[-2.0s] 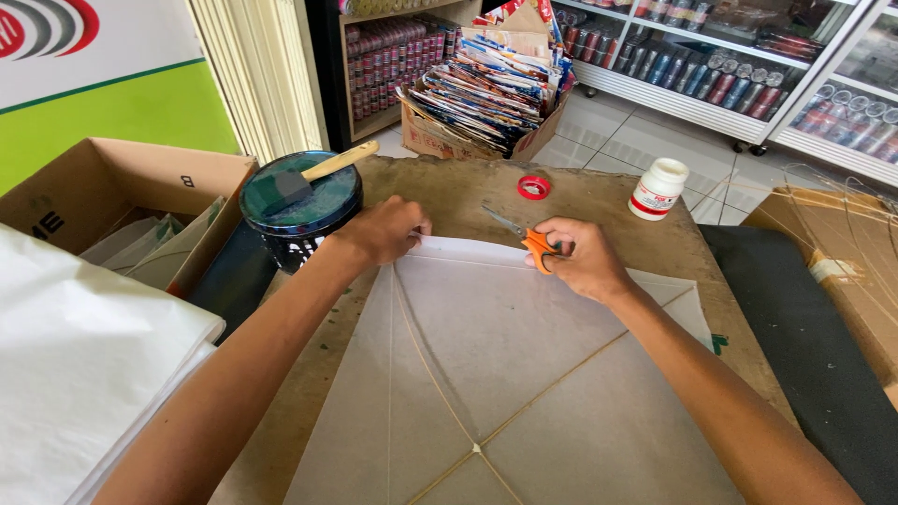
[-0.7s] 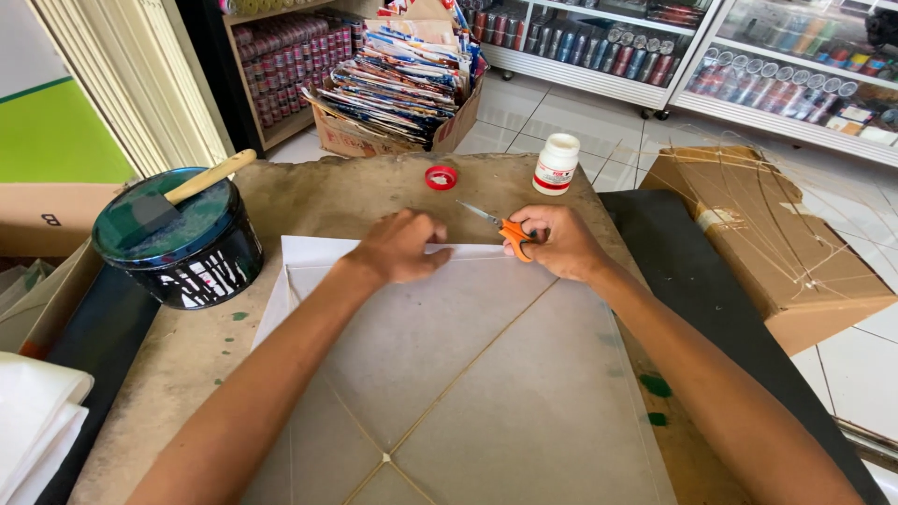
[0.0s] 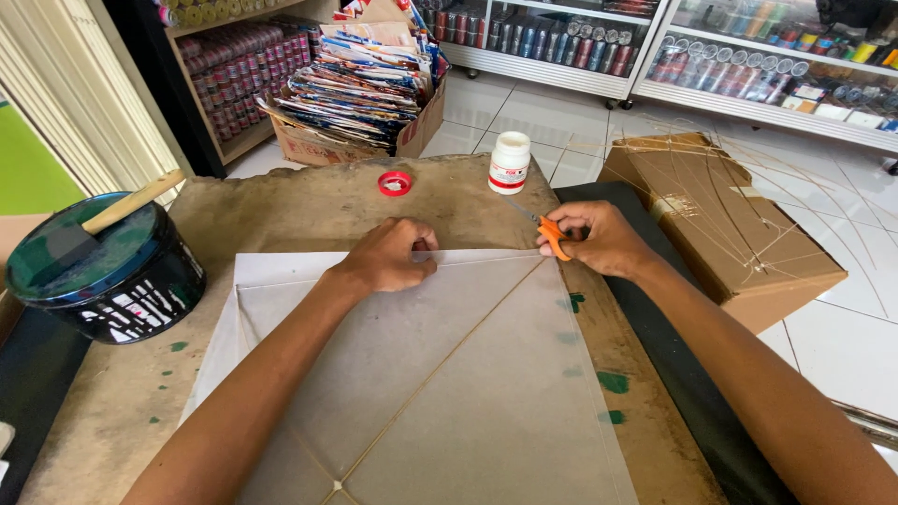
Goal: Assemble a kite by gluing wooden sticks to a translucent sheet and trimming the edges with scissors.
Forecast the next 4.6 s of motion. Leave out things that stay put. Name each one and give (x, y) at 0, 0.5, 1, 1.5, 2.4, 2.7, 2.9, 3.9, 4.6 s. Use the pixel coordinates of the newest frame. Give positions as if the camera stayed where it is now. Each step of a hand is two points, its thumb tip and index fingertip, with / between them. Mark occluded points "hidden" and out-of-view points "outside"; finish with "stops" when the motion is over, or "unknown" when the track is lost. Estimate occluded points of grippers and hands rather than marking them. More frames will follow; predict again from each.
orange-handled scissors: (544, 227) (541, 231) (543, 230) (548, 228) (578, 240) (588, 247) (588, 247) (573, 247) (570, 246)
translucent kite sheet with stick frame: (421, 393) (411, 396) (417, 396) (419, 398) (411, 398) (399, 394) (392, 393) (402, 395) (405, 396)
left hand: (434, 265)/(435, 257) (504, 250)/(494, 247) (526, 252)/(515, 249) (520, 255)/(520, 250) (520, 257)/(521, 253) (517, 252)/(518, 252) stops
right hand: (537, 256)/(537, 230) (542, 257)/(538, 227) (546, 252)/(538, 221) (549, 251)/(546, 220) (591, 272)/(581, 235) (607, 282)/(593, 246) (605, 286)/(590, 248) (592, 272)/(573, 242) (590, 274)/(569, 242)

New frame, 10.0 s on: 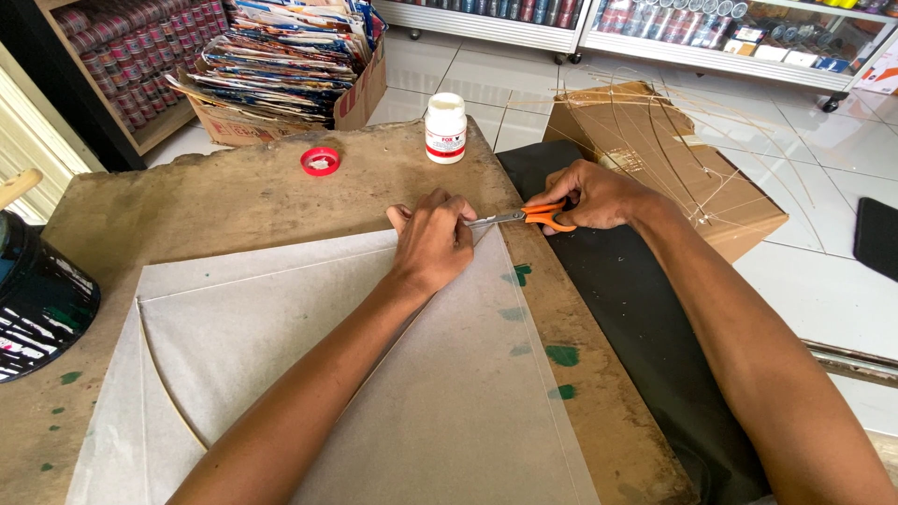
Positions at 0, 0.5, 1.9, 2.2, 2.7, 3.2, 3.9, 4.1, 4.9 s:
left hand: (461, 230)/(473, 223) (462, 230)/(467, 217) (460, 234)/(471, 218) (459, 233)/(470, 218) (458, 236)/(468, 218) (458, 235)/(464, 215) (450, 242)/(468, 217) (447, 244)/(464, 217) (457, 232)/(458, 231)

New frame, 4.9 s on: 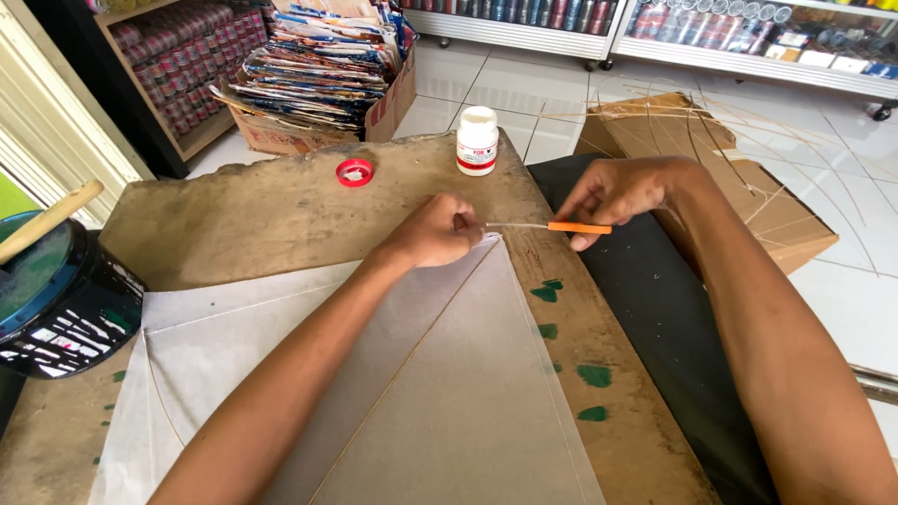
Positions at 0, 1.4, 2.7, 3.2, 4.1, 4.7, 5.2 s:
orange-handled scissors: (550, 226) (551, 229) (550, 228) (550, 228) (531, 228) stops
translucent kite sheet with stick frame: (379, 394) (384, 400) (382, 399) (383, 398) (380, 403) (380, 404) (374, 413)
left hand: (478, 241)/(478, 240) (471, 249)/(484, 227) (468, 241)/(497, 231) (468, 245)/(492, 233) (467, 257)/(496, 227) (463, 262)/(495, 229) (460, 251)/(498, 230)
right hand: (575, 256)/(554, 229) (580, 252)/(563, 231) (576, 247)/(553, 224) (578, 247)/(555, 225) (563, 247)/(540, 226) stops

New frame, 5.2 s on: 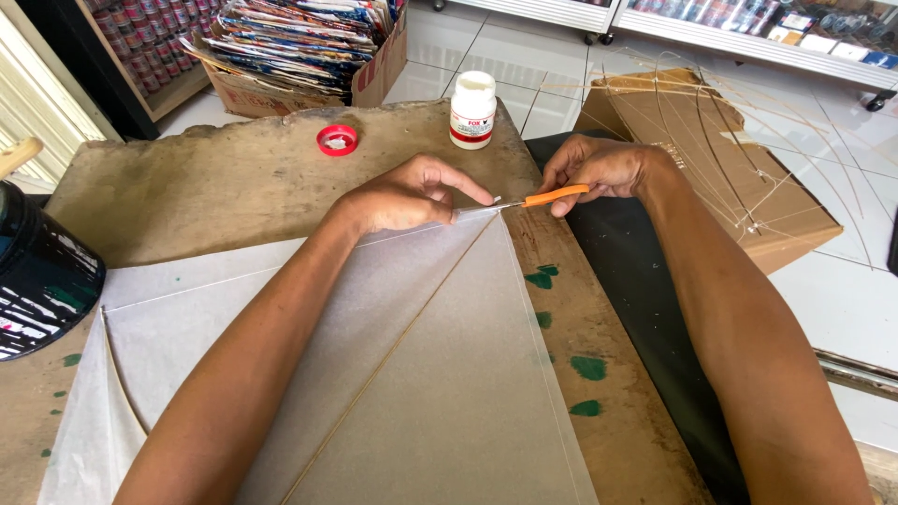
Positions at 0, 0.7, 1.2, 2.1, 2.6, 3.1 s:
left hand: (456, 218)/(497, 197) (450, 219)/(492, 199) (449, 222)/(491, 199) (451, 219)/(496, 194) (441, 222)/(493, 194) (439, 224)/(494, 195)

